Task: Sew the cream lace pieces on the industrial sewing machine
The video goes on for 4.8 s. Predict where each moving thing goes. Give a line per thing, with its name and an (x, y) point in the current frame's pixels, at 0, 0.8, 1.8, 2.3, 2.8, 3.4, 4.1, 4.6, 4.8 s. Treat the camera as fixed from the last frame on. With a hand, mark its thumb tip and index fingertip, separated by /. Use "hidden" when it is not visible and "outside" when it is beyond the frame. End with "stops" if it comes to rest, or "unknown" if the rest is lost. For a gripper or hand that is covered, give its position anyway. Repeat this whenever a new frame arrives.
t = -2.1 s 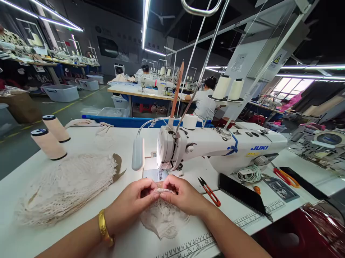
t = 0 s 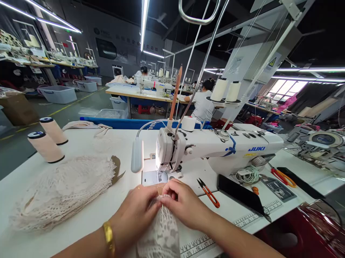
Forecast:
cream lace piece: (161, 231) (164, 212) (167, 205) (163, 201) (163, 184) (161, 183) (161, 187) (161, 181) (165, 186)
left hand: (160, 201)/(158, 211) (159, 191)/(162, 195) (159, 193)/(160, 192) (151, 218)/(155, 210) (153, 187)/(158, 187) (163, 190)/(155, 194) (159, 198)/(161, 210) (157, 187)/(157, 199) (156, 185)/(159, 193)
right hand: (165, 200)/(167, 202) (168, 188)/(161, 191) (169, 182)/(161, 183) (163, 221)/(164, 199) (169, 181)/(164, 183) (170, 177)/(165, 180) (166, 193)/(167, 199) (168, 183)/(167, 188) (158, 203)/(161, 181)

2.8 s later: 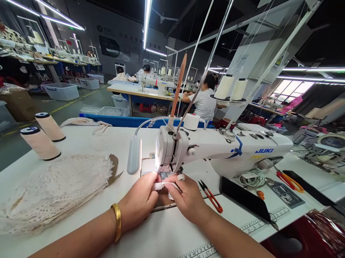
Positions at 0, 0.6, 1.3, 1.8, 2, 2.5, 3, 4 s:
cream lace piece: (162, 186) (160, 185) (159, 189) (160, 182) (164, 187) (161, 179) (159, 183) (158, 176)
left hand: (152, 188)/(157, 189) (162, 192)/(154, 196) (158, 201)/(159, 214) (156, 188)/(156, 201) (155, 187)/(158, 195) (159, 190)/(154, 202) (150, 193)/(158, 203) (151, 187)/(157, 194)
right hand: (169, 182)/(164, 185) (170, 179)/(165, 181) (165, 195)/(166, 202) (168, 185)/(166, 189) (157, 205)/(160, 182) (171, 192)/(163, 197) (169, 196)/(162, 200) (174, 191)/(161, 191)

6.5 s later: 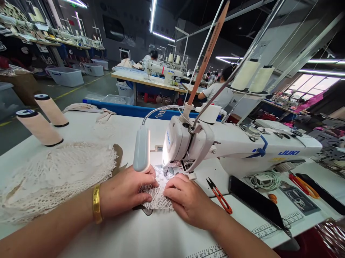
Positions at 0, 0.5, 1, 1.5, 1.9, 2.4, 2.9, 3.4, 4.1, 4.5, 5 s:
cream lace piece: (159, 195) (160, 196) (163, 202) (163, 203) (165, 200) (167, 198) (168, 198) (168, 191) (167, 184) (165, 177) (164, 170)
left hand: (147, 195)/(156, 190) (152, 192)/(159, 191) (160, 186)/(158, 195) (159, 189)/(164, 194) (160, 190)/(166, 190) (159, 190)/(168, 189) (161, 190)/(167, 190) (159, 185)/(165, 185) (160, 184)/(164, 189) (156, 191)/(158, 205) (157, 180)/(163, 186)
right hand: (175, 197)/(165, 200) (176, 197)/(166, 201) (175, 197)/(168, 202) (175, 197)/(167, 200) (176, 189)/(168, 191) (177, 189)/(171, 192) (179, 187)/(173, 191) (179, 182)/(170, 182) (179, 188)/(168, 188) (177, 192)/(169, 198) (180, 187)/(167, 185)

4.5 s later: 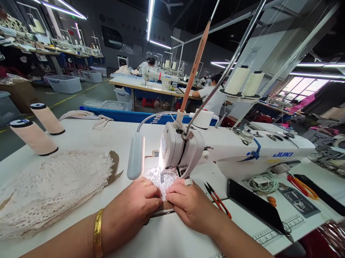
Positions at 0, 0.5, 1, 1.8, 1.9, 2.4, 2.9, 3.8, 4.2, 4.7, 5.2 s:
cream lace piece: (162, 183) (161, 177) (161, 176) (142, 193) (141, 192) (141, 191) (141, 191) (155, 215) (161, 223) (167, 229) (165, 226)
left hand: (153, 198)/(155, 214) (154, 188)/(161, 194) (154, 183)/(159, 180) (132, 172)/(128, 175) (133, 171)/(128, 173) (135, 172)/(133, 167) (133, 172)/(133, 172) (139, 190)/(137, 194) (151, 188)/(144, 192) (156, 196)/(144, 204) (156, 191)/(147, 205)
right hand: (175, 199)/(167, 206) (178, 193)/(164, 192) (177, 187)/(164, 180) (168, 207)/(148, 207) (167, 208)/(147, 206) (168, 209)/(147, 207) (168, 208)/(148, 207) (172, 222)/(174, 227) (162, 205)/(160, 192) (162, 209)/(161, 198) (168, 204)/(169, 199)

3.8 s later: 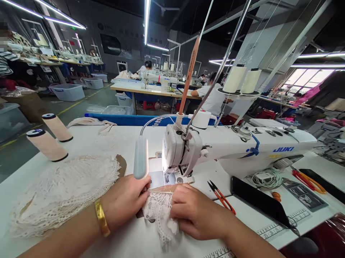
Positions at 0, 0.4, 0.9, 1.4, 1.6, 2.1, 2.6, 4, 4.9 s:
cream lace piece: (161, 213) (168, 220) (173, 226) (172, 222) (173, 221) (175, 222) (175, 221) (174, 223) (176, 228)
left hand: (145, 190)/(143, 194) (156, 188)/(149, 192) (161, 195)/(151, 203) (161, 190)/(153, 203) (163, 192)/(156, 204) (163, 194)/(171, 193) (161, 193)/(172, 191) (161, 191)/(168, 199) (161, 196)/(168, 207)
right hand: (178, 219)/(180, 224) (168, 203)/(165, 192) (168, 207)/(166, 197) (173, 203)/(173, 198) (173, 198)/(169, 188) (172, 196)/(174, 202) (173, 195)/(170, 200) (175, 197)/(172, 201) (181, 206)/(181, 213)

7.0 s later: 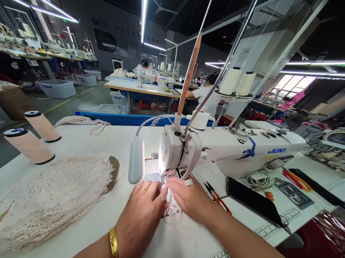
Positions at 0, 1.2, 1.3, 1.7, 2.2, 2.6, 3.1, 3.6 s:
cream lace piece: (171, 203) (174, 188) (173, 188) (173, 190) (167, 190) (168, 189) (169, 184) (169, 183)
left hand: (159, 198)/(168, 191) (164, 189)/(161, 194) (164, 189)/(162, 192) (161, 186)/(161, 194) (159, 200)/(164, 207) (161, 198)/(166, 203) (159, 195)/(166, 202) (158, 191)/(161, 202)
right hand: (177, 189)/(166, 190) (174, 182)/(172, 186) (174, 182)/(171, 187) (174, 182)/(171, 187) (167, 212)/(171, 209) (167, 206)/(172, 206) (170, 198)/(168, 195) (170, 195)/(170, 192)

